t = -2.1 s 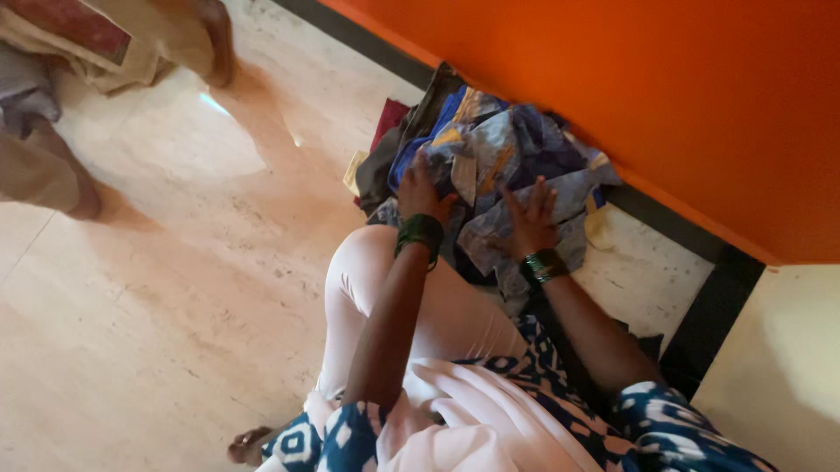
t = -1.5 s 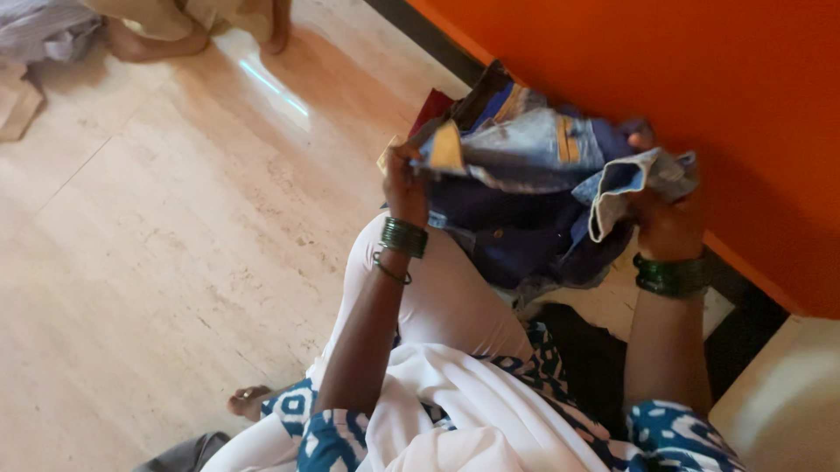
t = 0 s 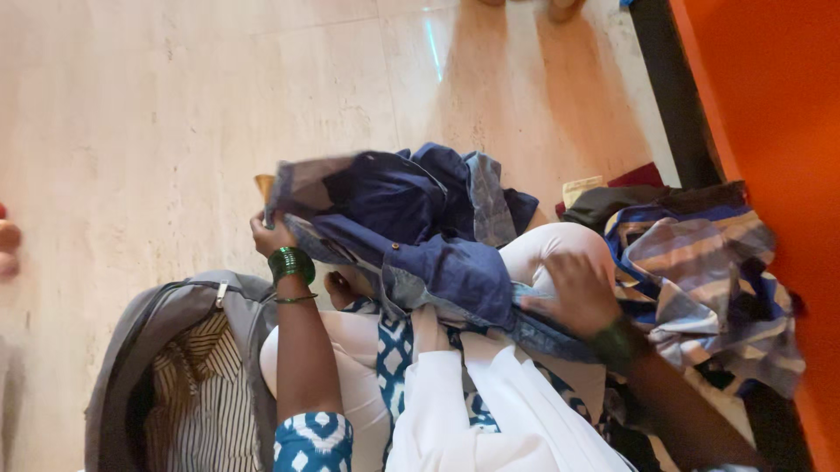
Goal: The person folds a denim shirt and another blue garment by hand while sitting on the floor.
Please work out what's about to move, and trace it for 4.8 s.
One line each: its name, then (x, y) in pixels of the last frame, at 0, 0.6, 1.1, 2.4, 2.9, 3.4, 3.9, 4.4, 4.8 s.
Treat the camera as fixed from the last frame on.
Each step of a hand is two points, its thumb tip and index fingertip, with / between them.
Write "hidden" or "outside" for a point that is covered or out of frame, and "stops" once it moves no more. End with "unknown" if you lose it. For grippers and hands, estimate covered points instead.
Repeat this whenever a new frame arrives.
two-tone blue denim shirt: (400, 236) (397, 197) (370, 210) (365, 208) (371, 201) (358, 199) (378, 216) (387, 227) (375, 207)
left hand: (278, 208)/(266, 211) (351, 219)/(326, 211) (293, 205)/(260, 205) (272, 198)/(247, 166) (302, 248)/(308, 232) (301, 227)/(309, 219) (306, 250)/(270, 261) (324, 256)/(285, 285) (278, 214)/(260, 217)
right hand: (529, 302)/(538, 261) (447, 128)/(439, 116) (395, 245)/(369, 200) (440, 233)/(449, 216) (397, 260)/(389, 241) (379, 220)/(382, 209) (432, 217)/(426, 217) (347, 189)/(347, 164) (408, 175)/(408, 162)

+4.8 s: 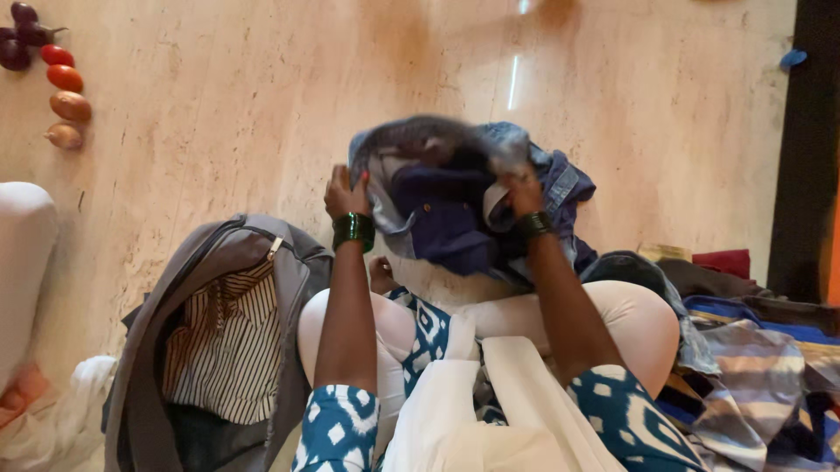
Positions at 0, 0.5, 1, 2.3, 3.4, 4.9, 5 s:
two-tone blue denim shirt: (462, 199) (467, 179) (469, 185) (481, 198) (477, 207) (467, 205) (468, 204)
left hand: (366, 175)/(347, 172) (368, 158)/(369, 152) (412, 196)/(410, 197) (445, 206)/(442, 202) (458, 220)/(461, 210) (461, 219)/(454, 218) (460, 218)/(453, 217)
right hand: (505, 176)/(509, 163) (477, 171)/(484, 151) (511, 193)/(518, 192) (499, 203)/(496, 204) (474, 219)/(470, 218) (455, 232)/(465, 226) (456, 233)/(466, 225)

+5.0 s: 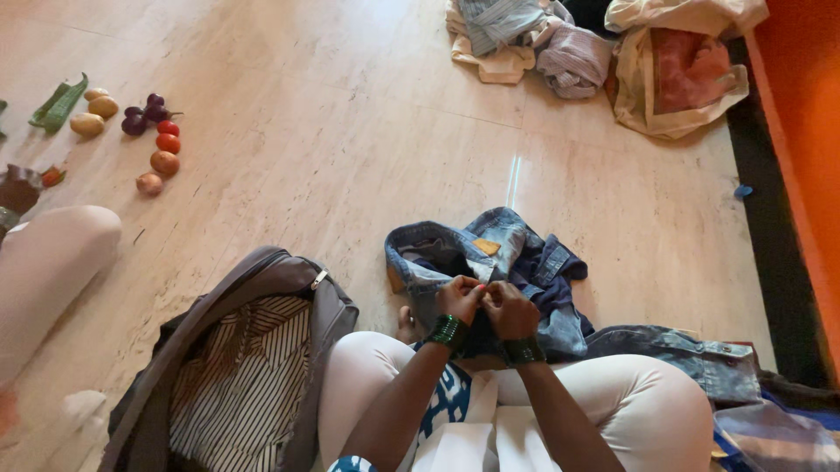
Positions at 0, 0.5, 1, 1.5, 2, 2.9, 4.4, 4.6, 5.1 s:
left hand: (483, 286)/(477, 286) (485, 290)/(481, 284) (482, 299)/(470, 278) (482, 305)/(470, 283) (486, 300)/(471, 281) (457, 273)/(438, 260) (439, 300)/(452, 263) (455, 295)/(454, 258) (440, 290)/(449, 265)
right hand: (482, 293)/(491, 288) (488, 293)/(494, 291) (493, 302)/(495, 292) (493, 303)/(490, 295) (494, 293)/(489, 295) (485, 301)/(483, 288) (547, 266)/(544, 258) (528, 285)/(511, 279) (481, 293)/(490, 289)

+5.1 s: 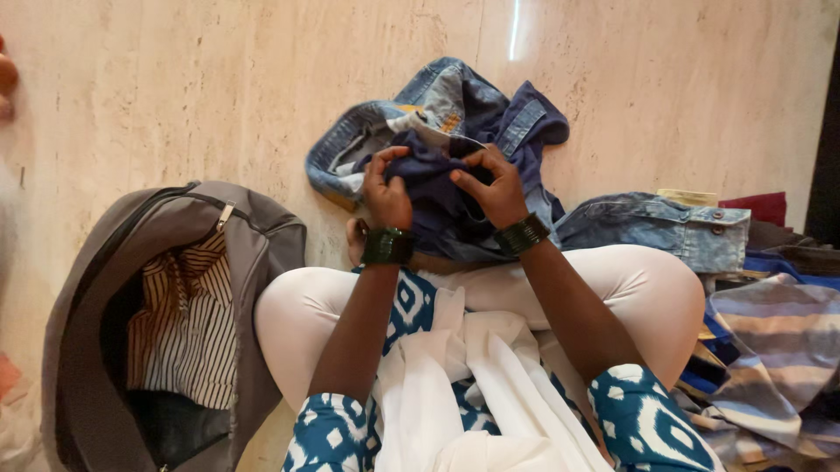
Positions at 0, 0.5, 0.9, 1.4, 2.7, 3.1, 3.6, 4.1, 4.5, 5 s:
two-tone blue denim shirt: (449, 160) (445, 160) (447, 169) (432, 163) (441, 163) (439, 163) (444, 167) (441, 169) (449, 165) (447, 150)
left hand: (404, 179)/(410, 146) (447, 173)/(437, 174) (429, 174)/(422, 164) (453, 179)/(448, 176) (450, 175)/(451, 170) (451, 171)/(453, 170) (465, 171)/(462, 165) (446, 158)/(443, 150) (457, 147)/(431, 106) (457, 152)/(414, 106)
right hand: (452, 177)/(464, 170) (460, 190)/(464, 170) (489, 165)/(481, 160) (468, 171)/(469, 158) (462, 176)/(464, 172) (453, 184)/(459, 176) (473, 172)/(477, 169) (463, 174)/(467, 162) (492, 144)/(485, 136) (527, 150)/(534, 115)

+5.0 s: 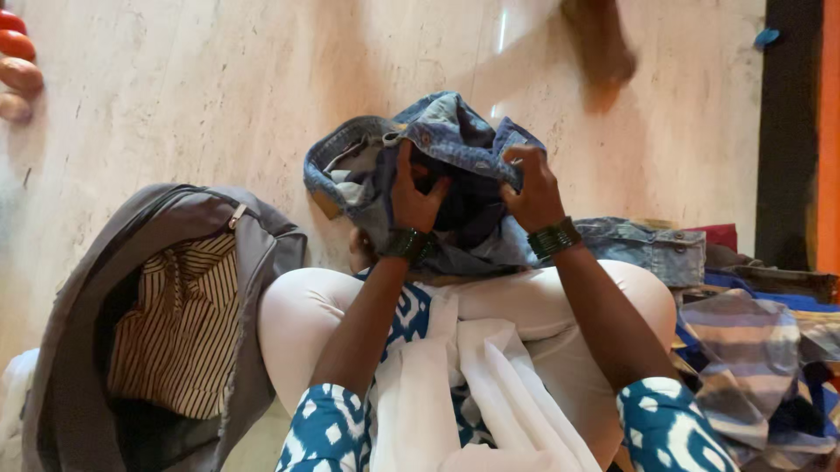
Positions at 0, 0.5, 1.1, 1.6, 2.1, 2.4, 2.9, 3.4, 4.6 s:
two-tone blue denim shirt: (433, 181) (422, 172) (420, 167) (421, 165) (418, 167) (410, 169) (410, 165) (410, 163) (426, 164)
left hand: (441, 185)/(405, 141) (377, 133)/(383, 64) (418, 208)/(423, 181) (435, 204)/(434, 202) (444, 205)/(444, 199) (439, 208)/(437, 202) (436, 204)/(436, 198) (438, 203)/(436, 202) (455, 191)/(446, 176)
right hand: (504, 183)/(510, 152) (523, 159)/(519, 154) (485, 185)/(493, 176) (469, 206)/(479, 204) (462, 214)/(468, 207) (445, 211)/(453, 207) (456, 200)/(451, 201) (443, 213)/(450, 209) (512, 154)/(511, 150)

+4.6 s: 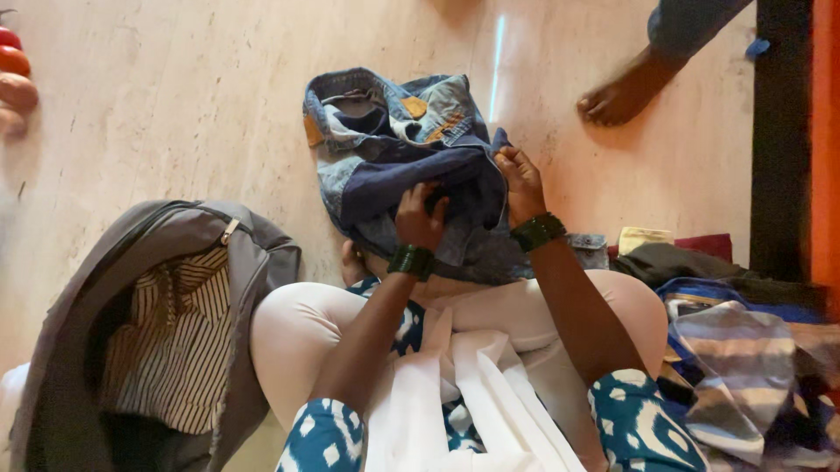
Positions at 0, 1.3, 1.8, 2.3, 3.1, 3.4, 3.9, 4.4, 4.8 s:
two-tone blue denim shirt: (413, 170) (412, 171) (415, 171) (421, 199) (402, 198) (404, 191) (433, 217) (412, 215) (413, 213)
left hand: (444, 197)/(434, 183) (425, 192)/(410, 172) (427, 180)/(418, 175) (396, 189)/(379, 181) (420, 236)/(434, 228) (411, 234)/(424, 215) (431, 171)/(430, 166) (448, 239)/(448, 231) (449, 239)/(448, 232)
right hand: (501, 159)/(499, 154) (464, 233)/(480, 229) (498, 200)/(506, 201) (516, 188)/(529, 176) (478, 212)/(490, 207) (483, 192)/(493, 193) (493, 177)/(502, 173) (455, 242)/(467, 231) (459, 240)/(463, 231)

